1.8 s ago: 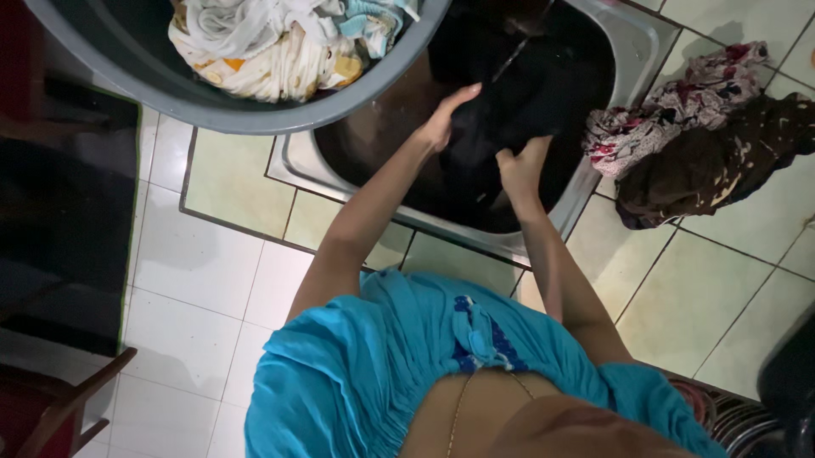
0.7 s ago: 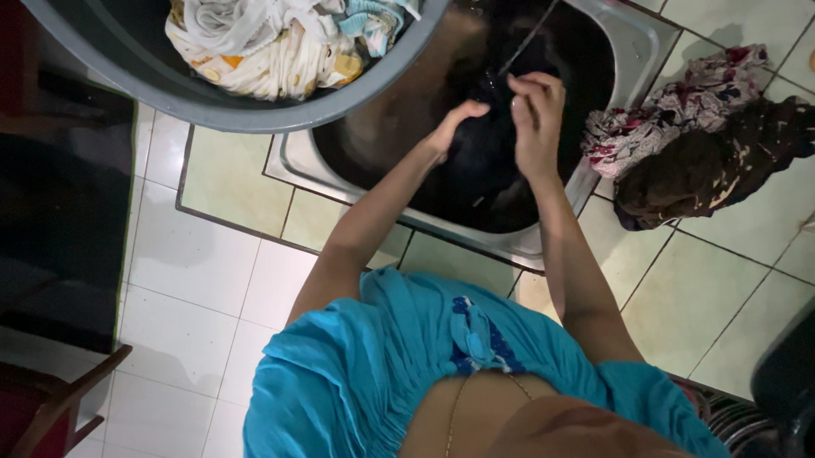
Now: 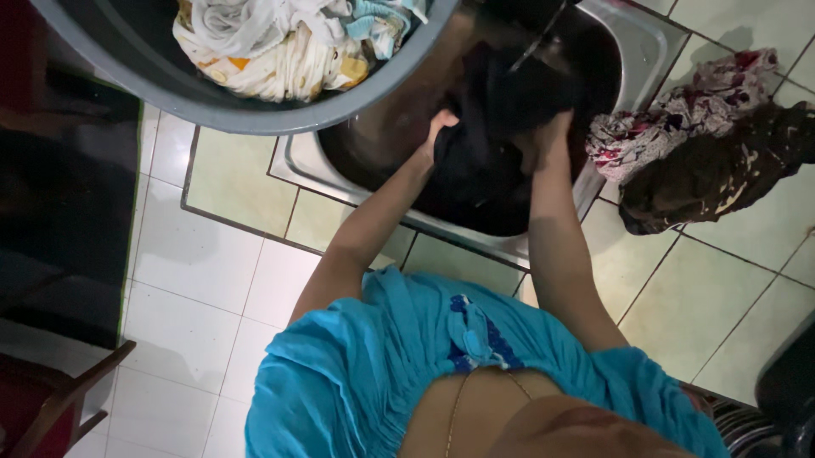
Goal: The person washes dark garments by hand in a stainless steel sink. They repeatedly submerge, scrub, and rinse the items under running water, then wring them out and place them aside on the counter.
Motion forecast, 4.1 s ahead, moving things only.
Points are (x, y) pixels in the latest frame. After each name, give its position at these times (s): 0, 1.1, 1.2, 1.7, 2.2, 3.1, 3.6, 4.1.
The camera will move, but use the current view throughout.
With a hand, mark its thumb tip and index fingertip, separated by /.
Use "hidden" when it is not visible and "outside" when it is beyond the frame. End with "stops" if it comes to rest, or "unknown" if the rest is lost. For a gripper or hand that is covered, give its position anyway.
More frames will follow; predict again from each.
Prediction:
black garment: (497, 127) (497, 138) (500, 139) (490, 142) (487, 148) (491, 140) (489, 152) (479, 153)
left hand: (453, 118)/(484, 117) (492, 117)/(503, 124) (498, 121)/(499, 117) (490, 121)/(498, 128) (498, 135)/(501, 128) (488, 139)/(471, 104) (487, 133)/(474, 102) (446, 80)/(452, 79)
right hand: (579, 66)/(551, 60) (533, 65)/(540, 50) (533, 61)/(541, 44) (518, 82)/(514, 51) (491, 97)/(501, 75) (506, 101)/(519, 93) (521, 97)/(535, 98) (527, 89)/(533, 92)

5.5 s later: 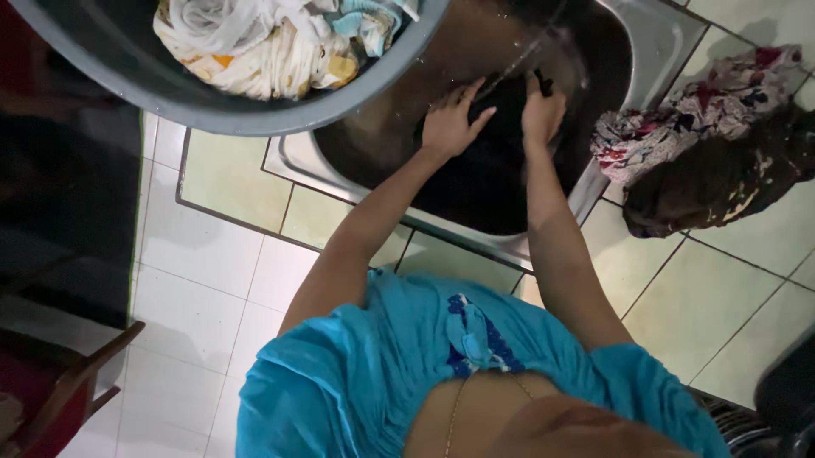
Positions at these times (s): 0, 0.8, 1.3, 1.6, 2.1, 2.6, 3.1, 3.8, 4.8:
black garment: (488, 142) (474, 136) (476, 135) (485, 136) (478, 131) (471, 139) (478, 135) (481, 107) (478, 105)
left hand: (490, 112)/(477, 78) (462, 62)/(465, 53) (477, 77)/(466, 67) (495, 108)/(475, 73) (450, 130)/(438, 105) (430, 108)/(404, 96) (455, 134)/(402, 130) (445, 117)/(402, 103) (408, 85)/(403, 85)
right hand: (532, 75)/(540, 77) (537, 69)/(544, 70) (534, 65)/(546, 70) (537, 72)/(544, 70) (509, 93)/(523, 87) (539, 77)/(548, 78) (516, 126)/(530, 121) (428, 183)/(470, 127) (437, 139)/(457, 124)

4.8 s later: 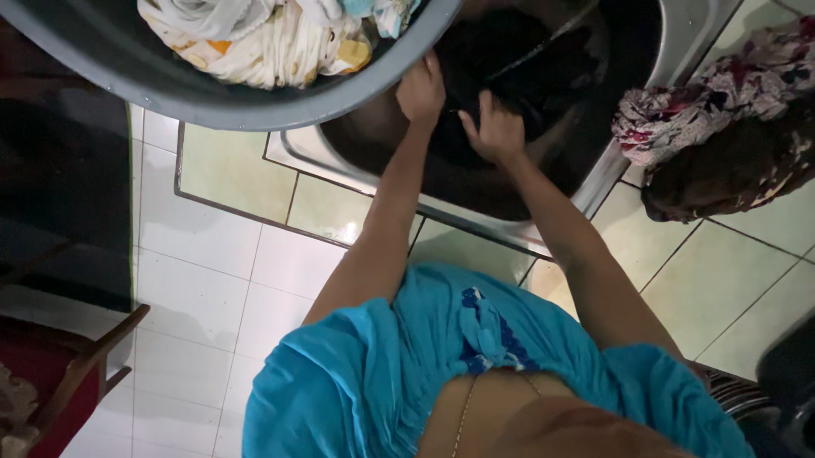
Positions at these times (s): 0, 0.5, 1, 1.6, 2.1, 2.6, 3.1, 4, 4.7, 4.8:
black garment: (507, 74) (507, 73) (503, 81) (491, 84) (495, 97) (516, 106) (528, 88) (514, 95) stops
left hand: (430, 52)/(423, 52) (430, 46)/(422, 44) (428, 47)/(420, 41) (434, 74)/(422, 56) (412, 89)/(470, 96) (468, 77)/(530, 80) (483, 45)/(507, 41) (495, 62)/(505, 71) (491, 48)/(514, 55) (492, 50)/(511, 56)
right hand: (461, 112)/(483, 95) (460, 109)/(484, 95) (448, 167)/(491, 98) (457, 159)/(492, 101) (488, 159)/(507, 107) (525, 164)/(524, 154) (538, 133)/(580, 108) (509, 153)/(500, 133) (511, 151)/(497, 145) (507, 153)/(487, 142)

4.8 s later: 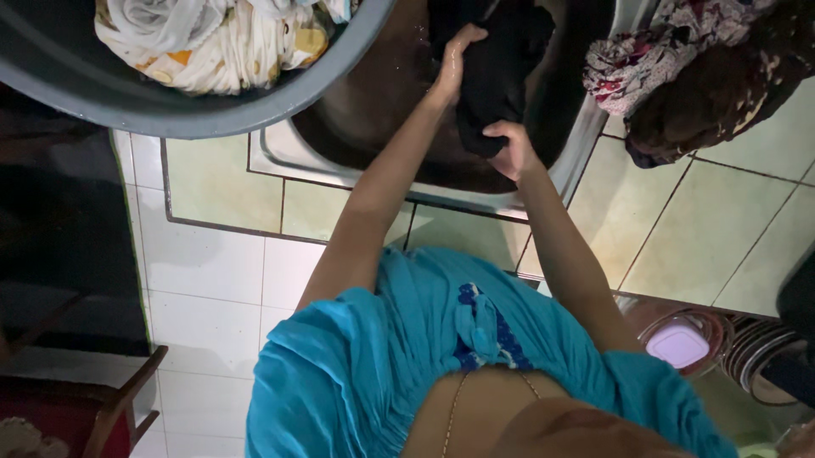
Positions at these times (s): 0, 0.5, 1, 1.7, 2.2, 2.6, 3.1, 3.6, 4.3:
black garment: (497, 70) (508, 63) (499, 62) (492, 77) (492, 79) (481, 92) (480, 113) (490, 101) (509, 81)
left hand: (465, 34)/(486, 37) (477, 25)/(487, 23) (467, 27)/(478, 27) (485, 54)/(498, 57) (492, 59)/(500, 66) (476, 62)/(499, 72) (476, 78)/(516, 78) (482, 130)/(489, 107) (472, 155)/(473, 112)
right hand: (493, 132)/(473, 124) (503, 122)/(577, 87) (490, 122)/(556, 59) (486, 154)/(486, 135) (472, 164)/(476, 155) (517, 128)/(496, 113) (493, 89)/(504, 56) (549, 60)/(512, 42) (513, 85)/(504, 78)

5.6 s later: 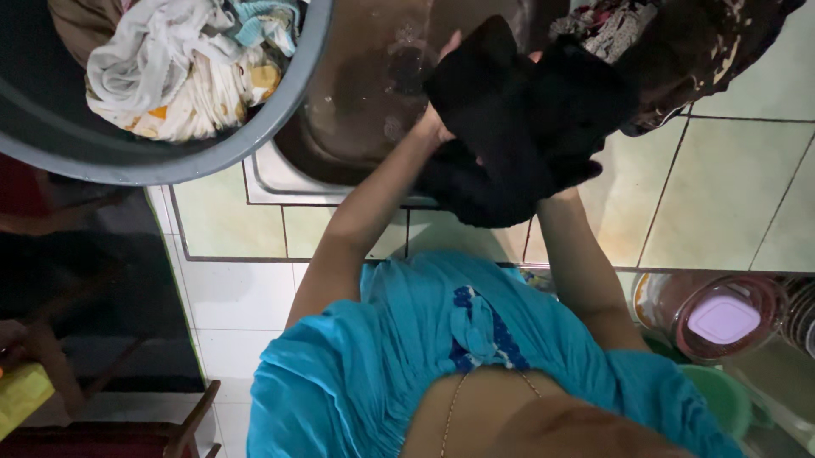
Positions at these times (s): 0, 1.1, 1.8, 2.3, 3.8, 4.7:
black garment: (522, 121) (519, 121) (581, 131) (657, 164) (628, 166) (627, 150)
left hand: (446, 44)/(499, 41) (493, 77)/(496, 58) (522, 105)/(528, 80) (589, 184)/(595, 143) (532, 208)/(543, 134) (479, 182)/(468, 129)
right hand: (550, 114)/(519, 88) (567, 98)/(539, 74) (620, 116)/(606, 86) (694, 120)/(686, 103) (722, 116)/(698, 128) (749, 110)/(761, 100)

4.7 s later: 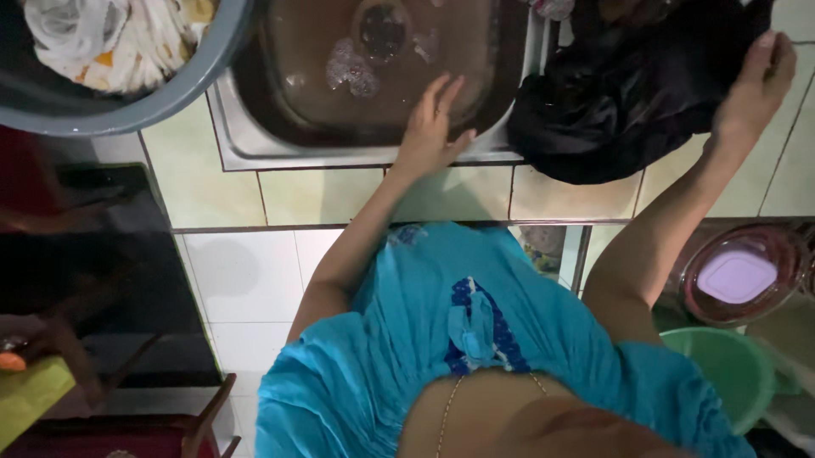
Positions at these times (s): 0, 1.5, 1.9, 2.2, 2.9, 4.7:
black garment: (630, 95) (551, 118) stops
round sink drain strainer: (382, 29) (382, 29) (375, 18) (372, 15) (375, 17) outside
left hand: (472, 137)/(458, 77) (408, 102)/(382, 62) (407, 99)/(385, 61) (408, 96)/(390, 60) (407, 98)/(390, 67) (415, 108)/(399, 79)
right hand: (767, 41)/(783, 31) (417, 44)/(415, 29) (415, 22)/outside (414, 23)/outside (412, 26)/outside outside

